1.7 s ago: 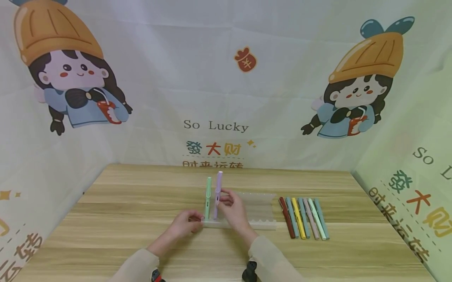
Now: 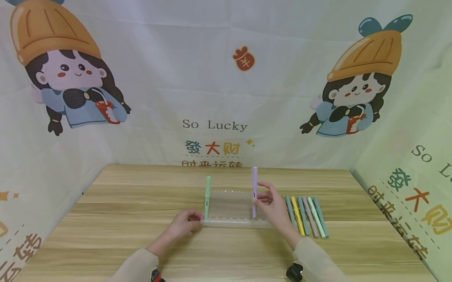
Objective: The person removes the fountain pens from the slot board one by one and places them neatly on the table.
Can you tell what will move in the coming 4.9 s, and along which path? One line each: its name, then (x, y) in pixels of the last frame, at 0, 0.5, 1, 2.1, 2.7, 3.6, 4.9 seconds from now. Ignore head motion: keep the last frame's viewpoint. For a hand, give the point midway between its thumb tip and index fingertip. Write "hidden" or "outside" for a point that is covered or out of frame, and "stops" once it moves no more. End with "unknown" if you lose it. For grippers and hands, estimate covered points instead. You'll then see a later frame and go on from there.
light purple fountain pen: (254, 193) (271, 193) (294, 193) (330, 200) (329, 213) stops
right hand: (248, 188) (264, 188) (285, 189) (318, 195) (319, 207) (318, 211) (313, 205)

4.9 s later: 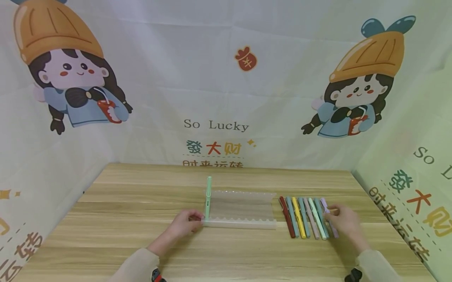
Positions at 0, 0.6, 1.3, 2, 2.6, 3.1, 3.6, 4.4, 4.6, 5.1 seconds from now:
right hand: (314, 206) (284, 205) (260, 206) (234, 202) (219, 198) (209, 197) (205, 196) (205, 196) (206, 195) (212, 193)

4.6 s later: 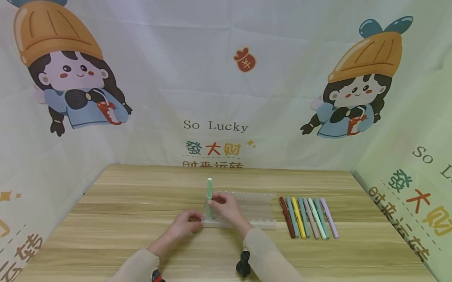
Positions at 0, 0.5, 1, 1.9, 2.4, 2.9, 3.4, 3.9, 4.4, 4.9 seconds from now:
mint green fountain pen: (209, 200) (215, 198) (226, 190) (255, 189) (270, 191) (293, 193) (314, 201) (331, 207) (343, 215) (341, 216)
right hand: (206, 195) (212, 193) (222, 185) (248, 182) (262, 183) (284, 185) (303, 193) (319, 199) (329, 205) (328, 206)

